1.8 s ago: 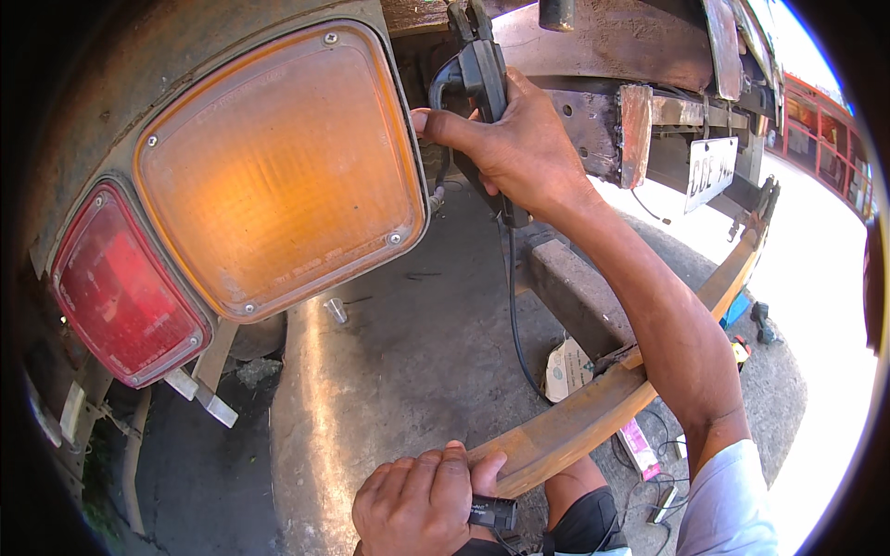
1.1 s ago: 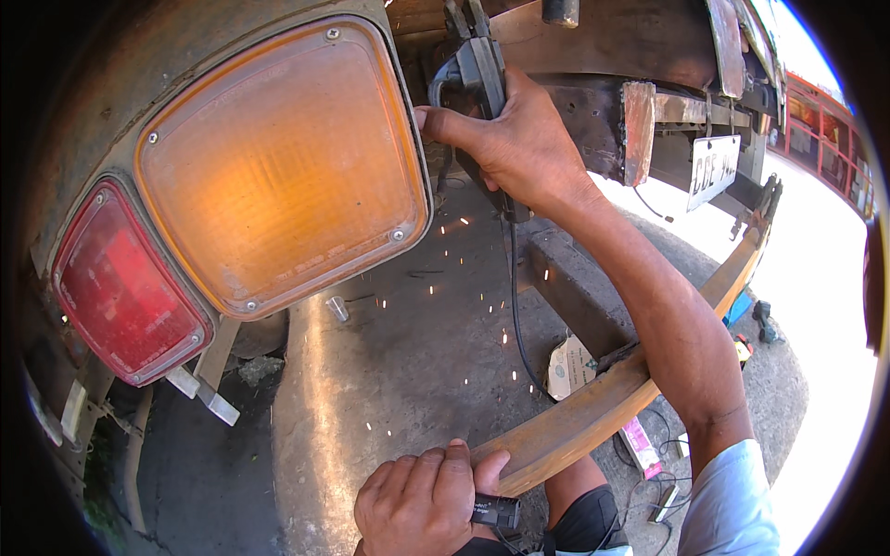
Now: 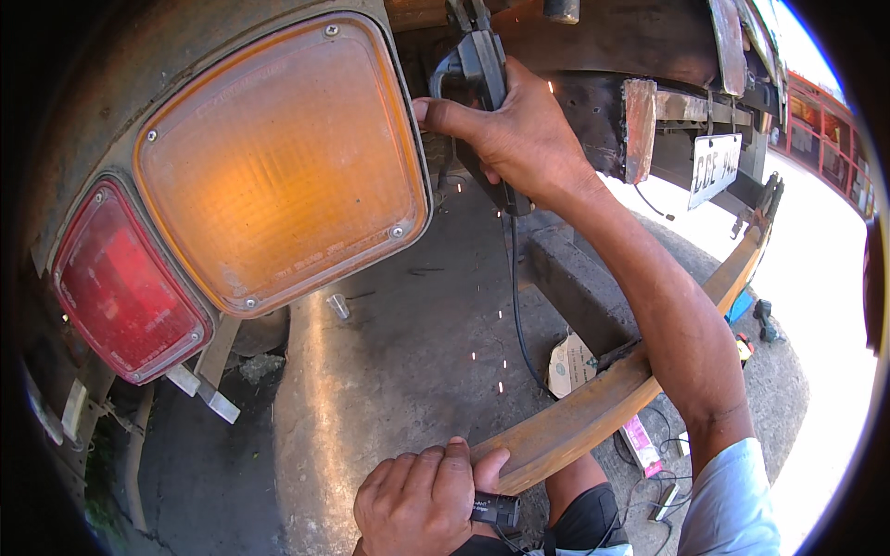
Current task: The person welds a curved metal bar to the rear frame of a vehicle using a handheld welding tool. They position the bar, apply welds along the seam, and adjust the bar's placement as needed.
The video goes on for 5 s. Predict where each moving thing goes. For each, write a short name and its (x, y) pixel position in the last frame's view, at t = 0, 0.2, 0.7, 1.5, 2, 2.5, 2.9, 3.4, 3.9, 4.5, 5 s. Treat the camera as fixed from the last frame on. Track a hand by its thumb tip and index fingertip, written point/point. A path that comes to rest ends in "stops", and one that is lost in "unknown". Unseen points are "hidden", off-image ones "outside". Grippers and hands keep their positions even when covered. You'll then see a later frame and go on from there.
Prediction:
black welding electrode holder with rod: (485, 81) (486, 81) (486, 79) (511, 81) (492, 79) (474, 76) (476, 76) (476, 74) (474, 73) (473, 72) (521, 97)
right hand: (415, 119)/(465, 104) (413, 119)/(463, 103) (411, 115)/(463, 102) (435, 112)/(488, 107) (418, 118)/(469, 107) (408, 114)/(459, 94) (409, 120)/(473, 83) (410, 116)/(476, 79) (409, 117)/(462, 91) (404, 113)/(456, 88) (446, 125)/(504, 116)

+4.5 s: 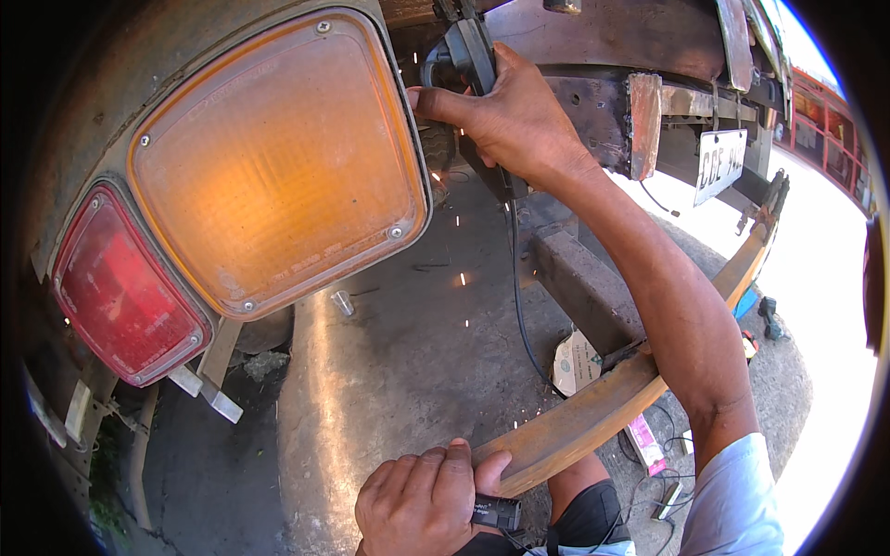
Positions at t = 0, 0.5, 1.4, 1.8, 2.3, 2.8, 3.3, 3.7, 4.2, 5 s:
black welding electrode holder with rod: (474, 67) (524, 91) (606, 242) (613, 258) (619, 262) (616, 258) (633, 256) (595, 187) (529, 75) (505, 45)
small black flashlight: (492, 512) (490, 513) (487, 515) (490, 516) (490, 516) (484, 513) (507, 513) stops
left hand: (493, 457)/(460, 456) (492, 456)/(461, 456) (485, 456)/(461, 457) (484, 458)/(460, 459) (486, 457)/(463, 458) (487, 457)/(460, 456) (503, 458)/(465, 458) (511, 461)/(468, 464) stops
right hand: (403, 109)/(457, 83) (447, 121)/(507, 111) (560, 286)/(589, 235) (587, 286)/(596, 245) (590, 305)/(607, 259) (589, 304)/(613, 269) (609, 299)/(611, 263) (576, 228)/(590, 210) (520, 102)/(544, 102) (492, 67)/(516, 70)

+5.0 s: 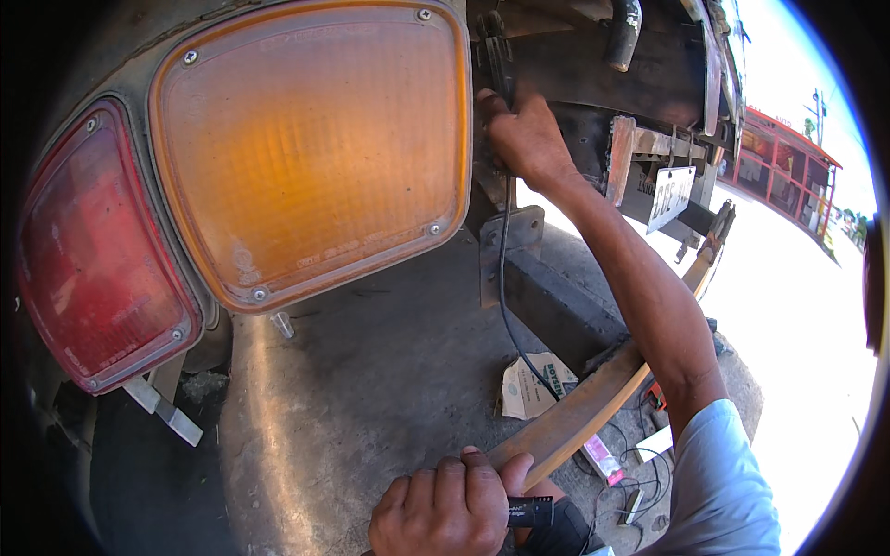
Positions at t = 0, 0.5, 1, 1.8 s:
black welding electrode holder with rod: (501, 76) (498, 77) (496, 85) (493, 95)
right hand: (487, 94)/(503, 100) (488, 102)/(512, 106) (485, 110)/(509, 109) (483, 123)/(510, 114)

